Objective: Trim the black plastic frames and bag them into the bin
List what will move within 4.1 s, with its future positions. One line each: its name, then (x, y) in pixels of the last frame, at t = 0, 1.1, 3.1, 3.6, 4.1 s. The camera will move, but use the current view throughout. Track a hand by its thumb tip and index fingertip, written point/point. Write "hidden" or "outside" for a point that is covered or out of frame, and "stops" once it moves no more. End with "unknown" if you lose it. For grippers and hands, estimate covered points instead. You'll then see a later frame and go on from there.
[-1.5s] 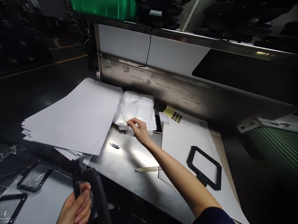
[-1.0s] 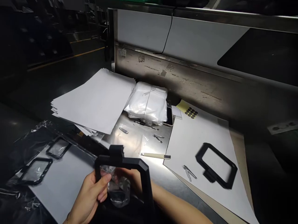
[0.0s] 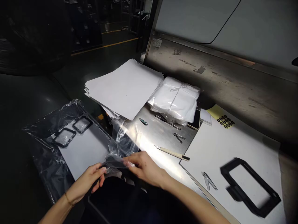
black plastic frame: (111, 190) (100, 168) (80, 133) hidden hidden
black plastic frame: (250, 187) (250, 187) (250, 187) (251, 180) (253, 180)
clear plastic bag: (120, 151) (107, 161) (80, 133) hidden hidden
left hand: (107, 166)/(108, 174) (93, 164)/(101, 174) unknown
right hand: (126, 166)/(123, 171) (86, 215)/(83, 210) (127, 157)/(126, 159) (239, 180)/(243, 178) (242, 181)/(244, 179)

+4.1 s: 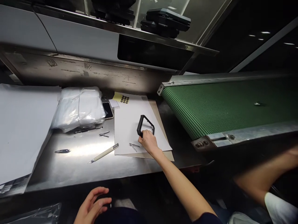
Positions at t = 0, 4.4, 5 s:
black plastic frame: (146, 127) outside outside
clear plastic bag: hidden (65, 110) (30, 216)
left hand: (107, 196)/(107, 188) outside/(17, 221) outside
right hand: (139, 136)/(140, 133) (55, 121)/(57, 122) outside

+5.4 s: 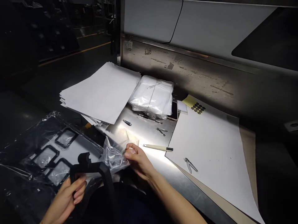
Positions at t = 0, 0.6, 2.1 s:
black plastic frame: (92, 189) (104, 193) (97, 187)
clear plastic bag: (115, 154) (107, 157) (98, 181)
left hand: (86, 176)/(78, 185) (99, 167)/(100, 172) (93, 170)/(99, 173)
right hand: (126, 150)/(128, 151) (110, 158)/(112, 156) (82, 213)/(80, 221)

